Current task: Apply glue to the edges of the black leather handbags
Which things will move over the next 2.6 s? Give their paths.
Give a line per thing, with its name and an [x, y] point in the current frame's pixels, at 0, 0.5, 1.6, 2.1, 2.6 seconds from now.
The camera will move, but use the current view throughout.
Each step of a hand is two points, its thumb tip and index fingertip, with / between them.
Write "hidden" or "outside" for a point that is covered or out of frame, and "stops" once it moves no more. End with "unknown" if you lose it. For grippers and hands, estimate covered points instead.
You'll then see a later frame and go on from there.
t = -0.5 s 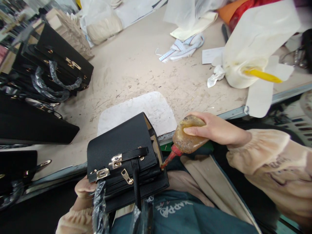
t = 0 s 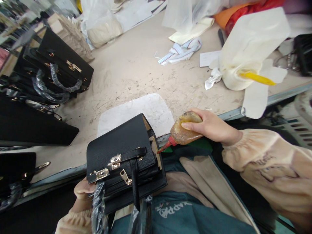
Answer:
right hand: [183, 125]/[184, 122] [200, 103]/[192, 102] unknown

